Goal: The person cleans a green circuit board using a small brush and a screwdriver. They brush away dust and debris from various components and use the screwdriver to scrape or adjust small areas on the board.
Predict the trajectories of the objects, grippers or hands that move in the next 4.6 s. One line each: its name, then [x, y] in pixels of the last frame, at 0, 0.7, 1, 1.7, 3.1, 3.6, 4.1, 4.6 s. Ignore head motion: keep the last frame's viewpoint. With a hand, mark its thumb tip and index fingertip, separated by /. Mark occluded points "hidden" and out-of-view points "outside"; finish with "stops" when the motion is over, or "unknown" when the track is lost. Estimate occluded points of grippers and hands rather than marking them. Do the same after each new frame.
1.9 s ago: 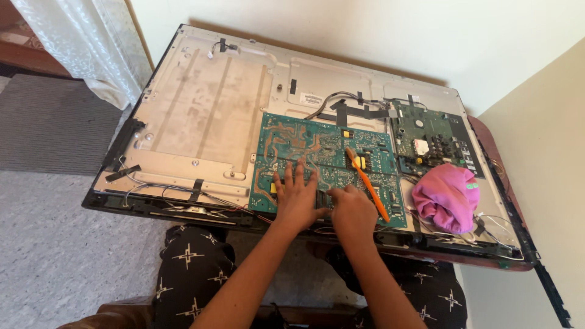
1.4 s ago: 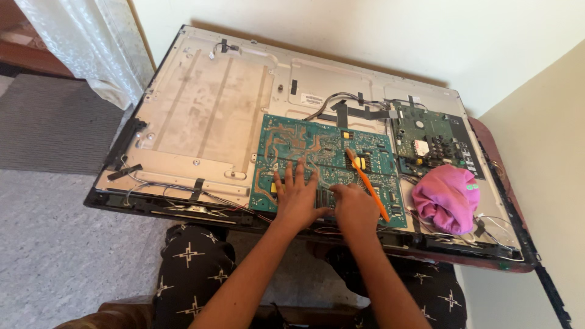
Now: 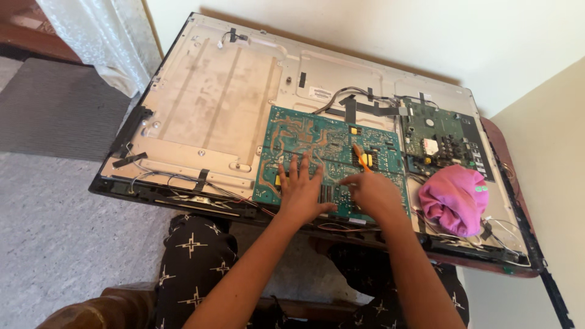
orange toothbrush: [367, 167] [367, 167] [367, 167] [447, 172] [461, 187] [432, 191] [436, 164] [339, 160]
left hand: [336, 210]/[321, 164] [335, 211]/[319, 164] [334, 208]/[319, 162] [335, 210]/[323, 162] [336, 209]/[316, 151] [334, 208]/[316, 153] [348, 182]/[344, 179] [289, 161]/[285, 152]
right hand: [350, 189]/[341, 182] [350, 190]/[341, 183] [347, 187]/[338, 180] [378, 195]/[382, 183] [376, 206]/[369, 193] [360, 207]/[354, 193] [344, 200]/[358, 170] [405, 184]/[417, 162]

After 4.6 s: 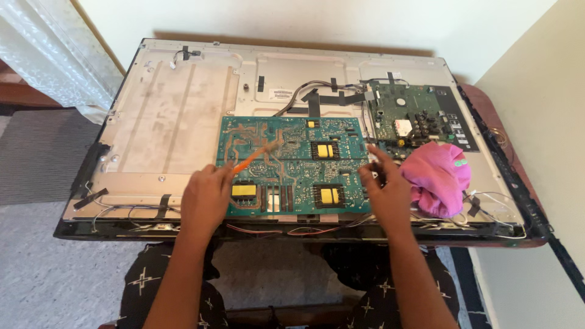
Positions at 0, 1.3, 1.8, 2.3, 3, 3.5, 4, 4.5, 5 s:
orange toothbrush: [243, 165] [216, 162] [212, 151] [223, 141] [242, 143] [214, 152] [215, 160] [219, 159] [219, 158]
small screwdriver with pale tip: [377, 167] [369, 166] [373, 161] [371, 159] [368, 159] [370, 161] [364, 166] [359, 171] [359, 174]
left hand: [237, 170]/[235, 161] [206, 180]/[212, 161] [201, 166]/[208, 150] [217, 151]/[227, 133] [238, 152]/[249, 138] [211, 166]/[215, 149] [213, 178]/[213, 160] [215, 174]/[217, 158] [212, 177]/[219, 163]
right hand: [360, 172]/[369, 146] [367, 176]/[364, 151] [370, 172]/[367, 147] [372, 172]/[369, 147] [367, 169]/[364, 145] [371, 173]/[365, 147] [369, 175]/[364, 152] [361, 178]/[358, 161] [361, 180]/[357, 164]

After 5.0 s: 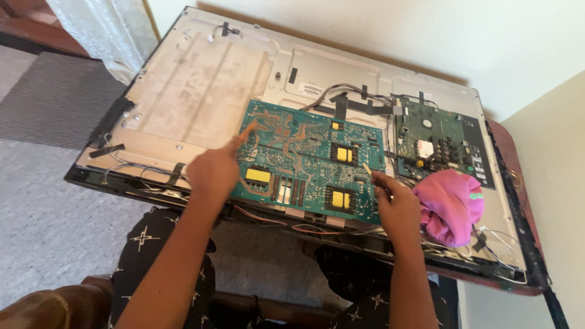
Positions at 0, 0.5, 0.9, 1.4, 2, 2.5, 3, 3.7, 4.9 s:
orange toothbrush: [241, 138] [251, 152] [280, 177] [242, 166] [233, 174] [215, 185] [299, 194] [287, 189] [280, 188]
small screwdriver with pale tip: [376, 182] [374, 182] [373, 182] [374, 182] [372, 182] [372, 182] [371, 183] [369, 183] [363, 188]
left hand: [231, 155]/[240, 143] [243, 165]/[253, 151] [271, 185]/[283, 172] [228, 174]/[238, 165] [216, 179]/[228, 172] [198, 189]/[214, 181] [282, 194]/[292, 190] [274, 192]/[274, 186] [270, 188]/[263, 181]
right hand: [376, 188]/[375, 171] [374, 188]/[372, 172] [371, 189]/[370, 171] [373, 189]/[371, 173] [373, 189]/[372, 172] [373, 187]/[371, 171] [373, 189]/[370, 174] [370, 188]/[369, 172] [363, 192]/[359, 177]

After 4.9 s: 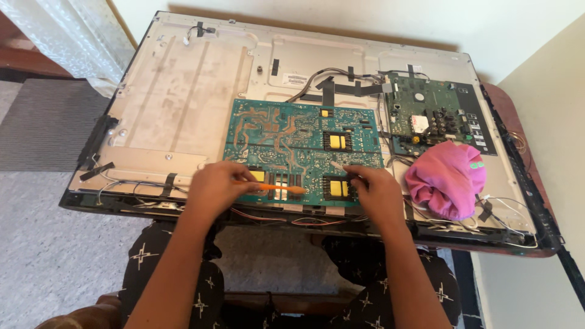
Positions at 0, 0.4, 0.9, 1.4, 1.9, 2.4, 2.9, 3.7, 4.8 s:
orange toothbrush: [269, 187] [255, 184] [257, 194] [266, 200] [240, 179] [238, 162] [271, 165] [245, 151] [241, 152]
left hand: [258, 189]/[250, 183] [243, 187]/[235, 185] [243, 196]/[235, 191] [255, 201]/[245, 196] [229, 180]/[222, 177] [231, 164]/[225, 163] [260, 168]/[261, 165] [237, 155]/[236, 152] [242, 155]/[239, 153]

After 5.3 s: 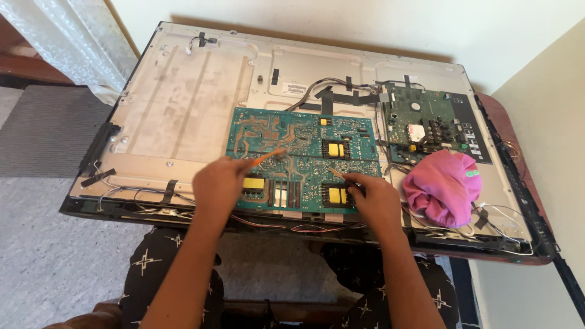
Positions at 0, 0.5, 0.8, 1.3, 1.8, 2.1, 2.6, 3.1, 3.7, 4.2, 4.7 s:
orange toothbrush: [254, 163] [253, 167] [294, 195] [278, 199] [245, 171] [296, 199] [229, 122] [226, 144] [236, 132] [224, 146] [230, 145]
left hand: [252, 169]/[253, 163] [247, 173]/[249, 166] [282, 202]/[285, 195] [267, 201]/[269, 195] [238, 177]/[237, 171] [279, 198]/[284, 191] [213, 152]/[214, 122] [222, 158]/[212, 126] [226, 163]/[230, 140] [212, 160]/[218, 146] [218, 159]/[228, 146]

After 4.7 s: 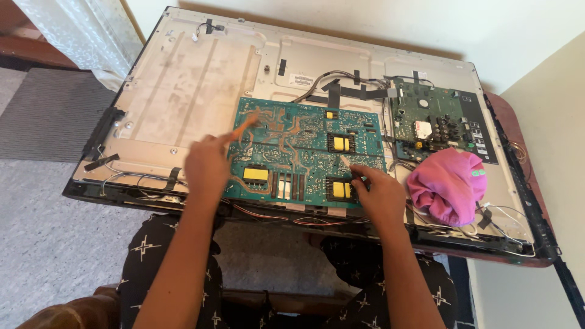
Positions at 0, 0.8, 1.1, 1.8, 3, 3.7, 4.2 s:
orange toothbrush: [235, 134] [291, 162] [249, 141] [271, 147] [303, 186] [344, 154] [304, 153]
left hand: [223, 148]/[233, 135] [270, 171]/[289, 160] [235, 156]/[248, 142] [258, 162]/[265, 145] [247, 138]/[252, 127] [243, 137]/[248, 127] [249, 141]/[254, 130]
right hand: [353, 182]/[352, 166] [352, 182]/[352, 165] [352, 181]/[351, 165] [353, 174]/[353, 165] [300, 196]/[296, 181] [342, 164]/[348, 170] [312, 176]/[311, 166]

